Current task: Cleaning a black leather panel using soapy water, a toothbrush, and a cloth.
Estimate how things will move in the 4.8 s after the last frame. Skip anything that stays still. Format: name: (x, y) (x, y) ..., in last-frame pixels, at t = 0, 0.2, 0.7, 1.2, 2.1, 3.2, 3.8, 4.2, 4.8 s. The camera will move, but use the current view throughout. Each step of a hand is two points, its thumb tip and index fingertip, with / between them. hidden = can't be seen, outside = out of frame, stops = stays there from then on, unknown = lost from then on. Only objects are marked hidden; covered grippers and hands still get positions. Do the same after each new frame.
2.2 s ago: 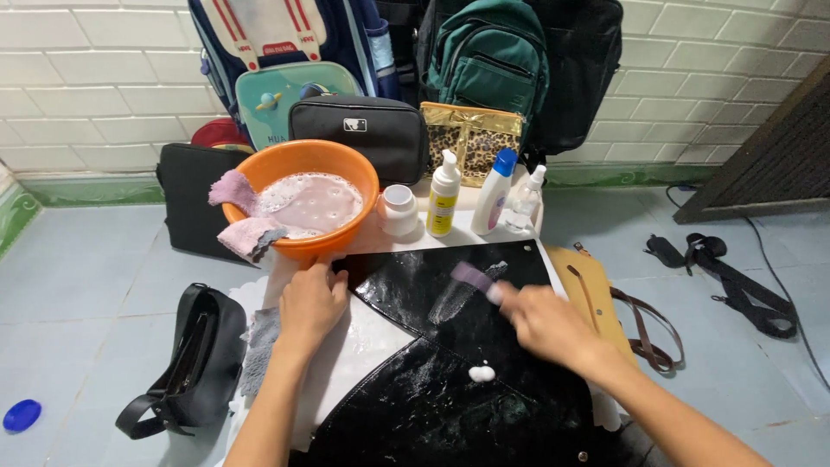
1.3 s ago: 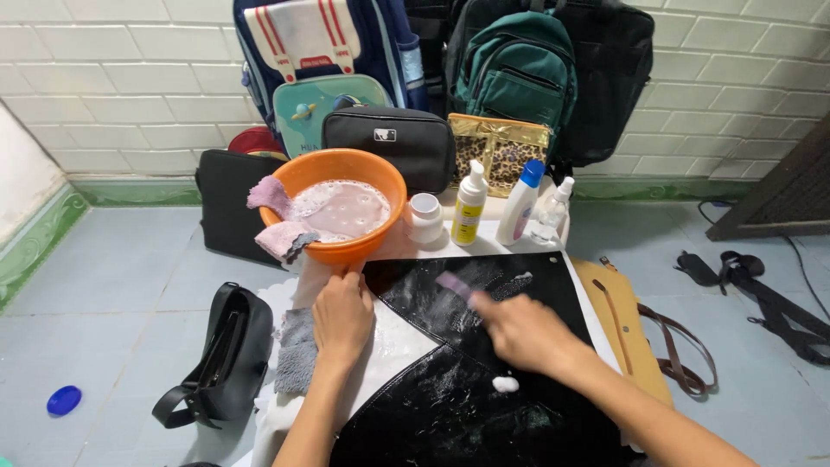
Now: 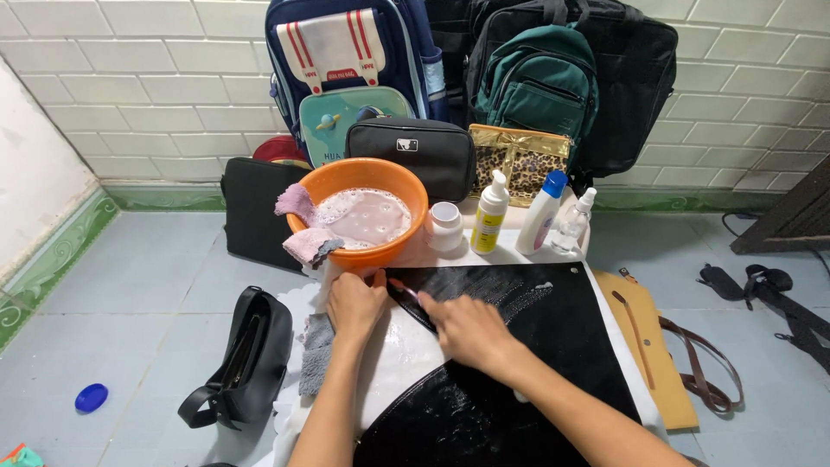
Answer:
purple and white toothbrush: (415, 296) (412, 298) (455, 302) (466, 291) (496, 298) (566, 291) (588, 273) (529, 286) (566, 286)
left hand: (379, 279)/(372, 289) (379, 276)/(372, 289) (386, 274)/(373, 299) (388, 272)/(375, 305) (392, 274)/(377, 308) (386, 278)/(365, 283) stops
right hand: (444, 315)/(424, 299) (445, 316)/(420, 296) (493, 320)/(461, 297) (502, 316)/(473, 299) (521, 329)/(501, 312) (595, 322)/(579, 301) (582, 313)/(573, 285) (553, 317)/(546, 292) (572, 335)/(560, 299)

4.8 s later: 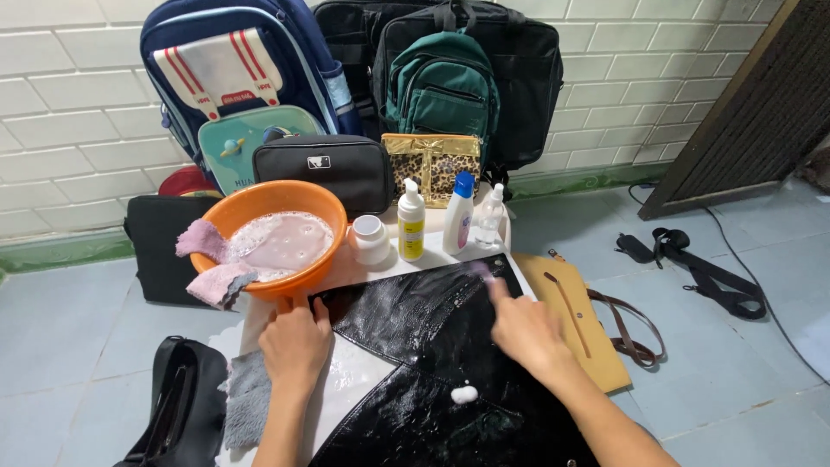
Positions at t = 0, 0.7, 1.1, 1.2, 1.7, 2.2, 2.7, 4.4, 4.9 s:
purple and white toothbrush: (490, 280) (467, 316) (491, 313) (522, 291) (526, 287) (506, 305) (532, 275) (490, 330) (462, 340)
left hand: (317, 304)/(300, 316) (316, 309)/(303, 329) (320, 306)/(305, 314) (320, 306)/(310, 328) (319, 302)/(310, 335) (313, 310)/(298, 325) (314, 308)/(298, 335) unknown
right hand: (501, 326)/(487, 293) (500, 341)/(479, 329) (528, 329)/(499, 320) (545, 320)/(522, 314) (558, 327)/(529, 309) (555, 327)/(520, 311) (576, 291)/(547, 287) (530, 348)/(504, 343) (501, 354)/(469, 345)

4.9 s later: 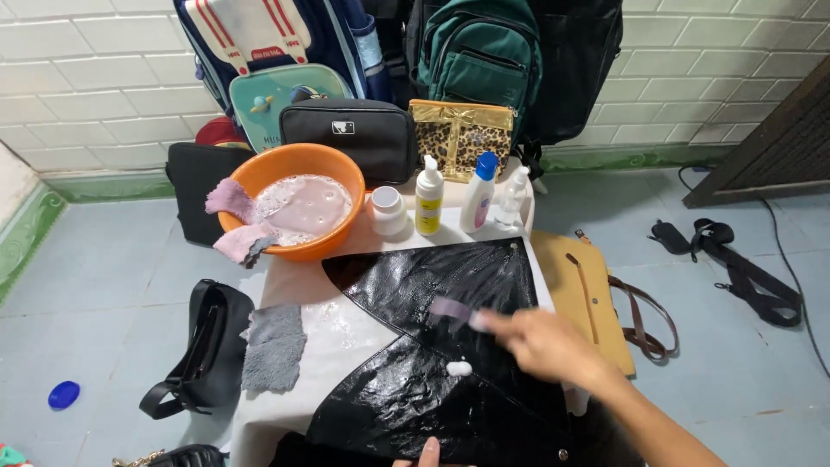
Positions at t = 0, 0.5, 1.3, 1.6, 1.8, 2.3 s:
purple and white toothbrush: (469, 317) (457, 343) (524, 338) (503, 326) (473, 341) (504, 354)
right hand: (506, 336)/(476, 322) (508, 361)/(468, 347) (567, 381)/(539, 348) (532, 362)/(516, 334) (515, 376)/(488, 334) (543, 385)/(517, 356)

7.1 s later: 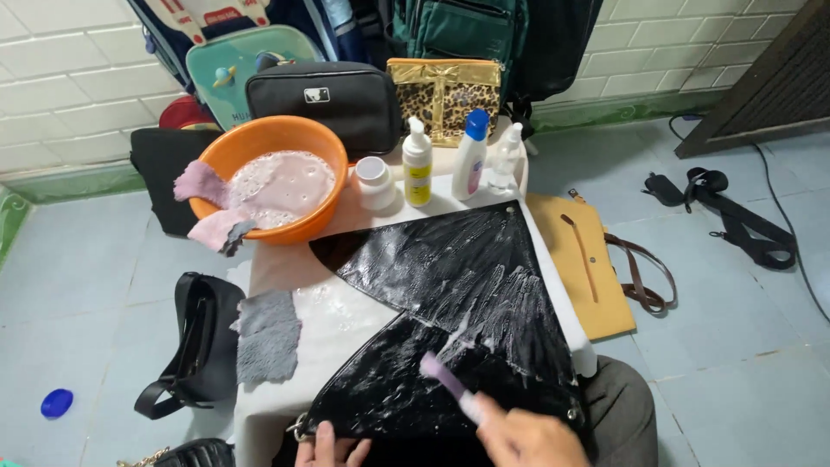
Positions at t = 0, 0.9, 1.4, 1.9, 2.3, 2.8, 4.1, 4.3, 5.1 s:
purple and white toothbrush: (459, 393) (424, 346) (357, 420) (443, 368) (449, 376) (433, 404) (450, 425) (421, 454) (502, 416)
left hand: (323, 431)/(322, 415) (321, 413)/(331, 403) (321, 418)/(333, 399) (322, 429)/(346, 403) (334, 429)/(359, 416) (346, 438)/(381, 427) (374, 432)/(440, 429) (370, 435)/(434, 436) (400, 439)/(466, 411)
right hand: (490, 432)/(488, 428) (445, 394)/(441, 354) outside/(384, 435) (462, 431)/(461, 376) (463, 448)/(466, 383) (445, 457)/(439, 408) outside/(472, 433) outside/(438, 456) outside/(503, 439)

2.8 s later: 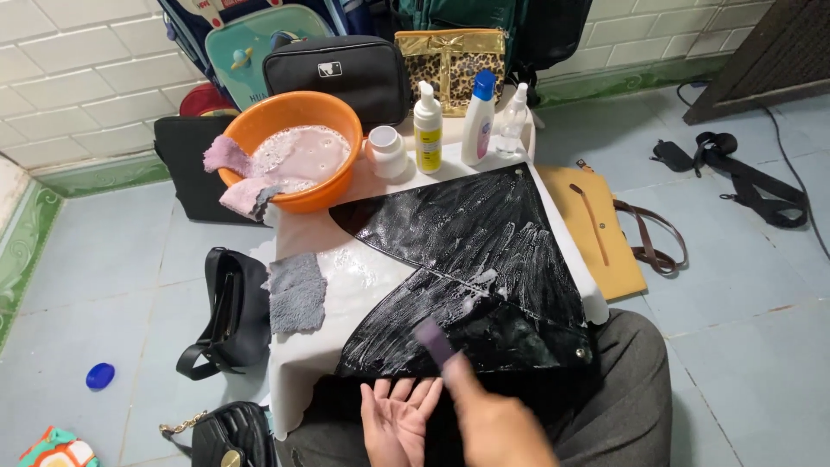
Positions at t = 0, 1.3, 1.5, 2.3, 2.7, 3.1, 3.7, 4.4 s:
purple and white toothbrush: (444, 354) (461, 372) (436, 398) (510, 363) (528, 372) (454, 397) (515, 388) (511, 342)
left hand: (365, 386)/(397, 375) (390, 375)/(451, 369) (387, 378)/(446, 374) (415, 377)/(474, 350) (427, 373)/(461, 392) (459, 375)/(488, 349) (464, 365)/(511, 359) (451, 366)/(505, 365)
right hand: (458, 400)/(449, 358) (486, 437)/(482, 378) (472, 444)/(452, 399) (508, 434)/(512, 383) (513, 444)/(522, 396) (498, 446)/(496, 437) (522, 459)/(536, 409) (545, 399)/(536, 347)

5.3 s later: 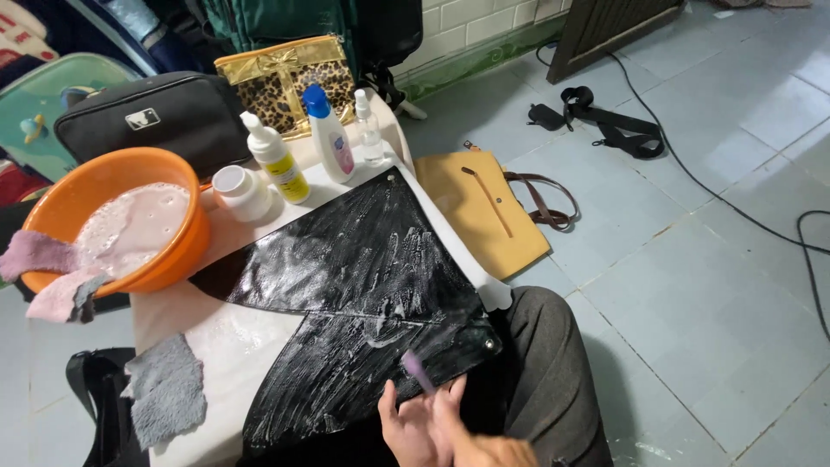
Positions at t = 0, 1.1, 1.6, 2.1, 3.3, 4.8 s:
purple and white toothbrush: (425, 383) (474, 358) (493, 371) (504, 372) (454, 333) (363, 293)
left hand: (385, 385)/(416, 345) (408, 379)/(461, 362) (413, 375)/(453, 349) (426, 367)/(459, 350) (387, 397)/(417, 367) (293, 459)/(290, 424)
right hand: (483, 416)/(483, 362) (506, 414)/(500, 368) (513, 433)/(509, 392) (520, 432)/(511, 401) (491, 390)/(481, 337) (399, 313)/(377, 272)

